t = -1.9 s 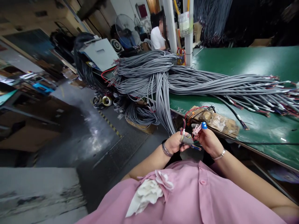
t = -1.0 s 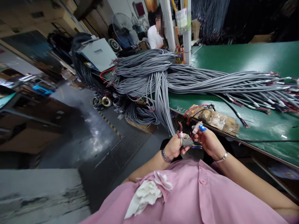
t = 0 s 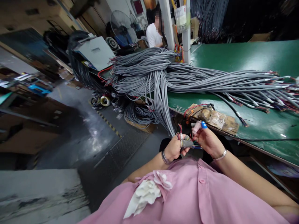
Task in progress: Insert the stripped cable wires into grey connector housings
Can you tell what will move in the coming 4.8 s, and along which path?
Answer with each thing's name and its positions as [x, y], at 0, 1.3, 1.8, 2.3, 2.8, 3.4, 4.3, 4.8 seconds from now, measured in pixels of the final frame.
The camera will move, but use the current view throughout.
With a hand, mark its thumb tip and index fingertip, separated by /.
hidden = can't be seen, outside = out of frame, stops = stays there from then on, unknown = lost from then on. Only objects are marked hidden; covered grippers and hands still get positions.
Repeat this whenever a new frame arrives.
right hand: [203, 123]/[196, 128] [204, 123]/[195, 128] [202, 123]/[196, 129] [205, 122]/[197, 126] [202, 123]/[196, 127] [200, 125]/[196, 128] [192, 137]/[192, 137] [203, 127]/[200, 131]

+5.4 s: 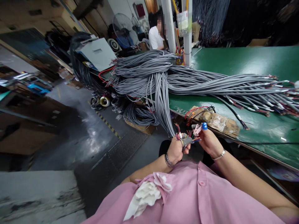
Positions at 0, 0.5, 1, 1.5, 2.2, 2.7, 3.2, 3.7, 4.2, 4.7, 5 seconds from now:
grey cable with stripped coloured wires: [180, 136] [179, 139] [182, 137] [182, 138] [182, 143] [184, 145] [183, 144] [187, 146] [183, 143] [183, 138] [184, 138]
left hand: [192, 138]/[188, 143] [189, 140]/[186, 145] [191, 138]/[189, 143] [192, 139]/[189, 144] [191, 145]/[188, 148] [195, 148]/[190, 150] [193, 146]/[189, 149] [197, 151]/[193, 153] [193, 145]/[191, 150] [193, 138]/[191, 144] [194, 139]/[191, 144]
right hand: [204, 124]/[196, 130] [205, 124]/[197, 130] [203, 126]/[197, 131] [204, 125]/[197, 128] [195, 143]/[195, 142] [194, 142]/[195, 144] [203, 138]/[199, 141] [194, 144]/[194, 146] [197, 139]/[198, 141] [201, 126]/[197, 131] [201, 126]/[197, 131]

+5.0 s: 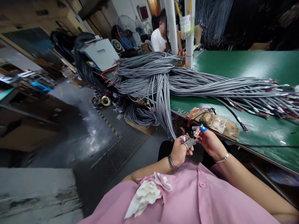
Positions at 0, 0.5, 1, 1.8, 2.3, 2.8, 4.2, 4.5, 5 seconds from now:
grey cable with stripped coloured wires: [184, 139] [183, 142] [187, 146] [180, 143] [184, 144] [183, 144] [178, 142] [182, 140] [182, 138]
left hand: [194, 140]/[191, 145] [193, 143]/[190, 148] [196, 150]/[193, 153] [191, 143]/[190, 150] [195, 145]/[193, 152] [193, 146]/[191, 152] [189, 142]/[190, 147] [193, 141]/[192, 147] [193, 141]/[192, 145]
right hand: [201, 127]/[197, 132] [204, 128]/[197, 135] [194, 149]/[194, 147] [193, 143]/[194, 145] [194, 140]/[194, 141] [194, 141]/[194, 144] [211, 130]/[201, 136] [204, 127]/[197, 133] [204, 126]/[197, 133]

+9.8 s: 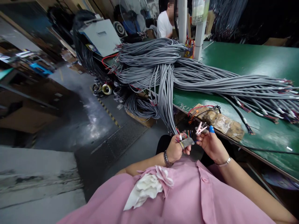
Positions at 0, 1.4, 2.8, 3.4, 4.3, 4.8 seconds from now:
grey cable with stripped coloured wires: [180, 138] [181, 132] [182, 142] [192, 147] [188, 148] [188, 149]
left hand: [191, 139]/[190, 145] [191, 132]/[189, 138] [192, 146]/[193, 143] [185, 151]/[190, 141] [172, 149]/[175, 140] [174, 146]/[177, 143]
right hand: [208, 127]/[200, 132] [207, 127]/[202, 131] [201, 140]/[198, 139] [202, 146]/[202, 142] [208, 144]/[209, 141] unknown

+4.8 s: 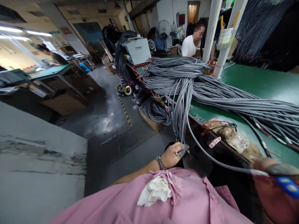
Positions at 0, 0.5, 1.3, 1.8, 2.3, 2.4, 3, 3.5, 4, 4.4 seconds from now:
grey cable with stripped coloured wires: [182, 144] [179, 147] [194, 148] [189, 147] [192, 148] [192, 148] [192, 149] [191, 146] [197, 145] [197, 146]
left hand: [186, 153]/[189, 151] [176, 134]/[181, 133] [205, 152]/[201, 160] [199, 150]/[197, 156] [203, 153]/[199, 161] [202, 152]/[199, 160] [202, 153]/[199, 161] [201, 151]/[197, 157] [208, 152]/[204, 155] [208, 153]/[204, 155]

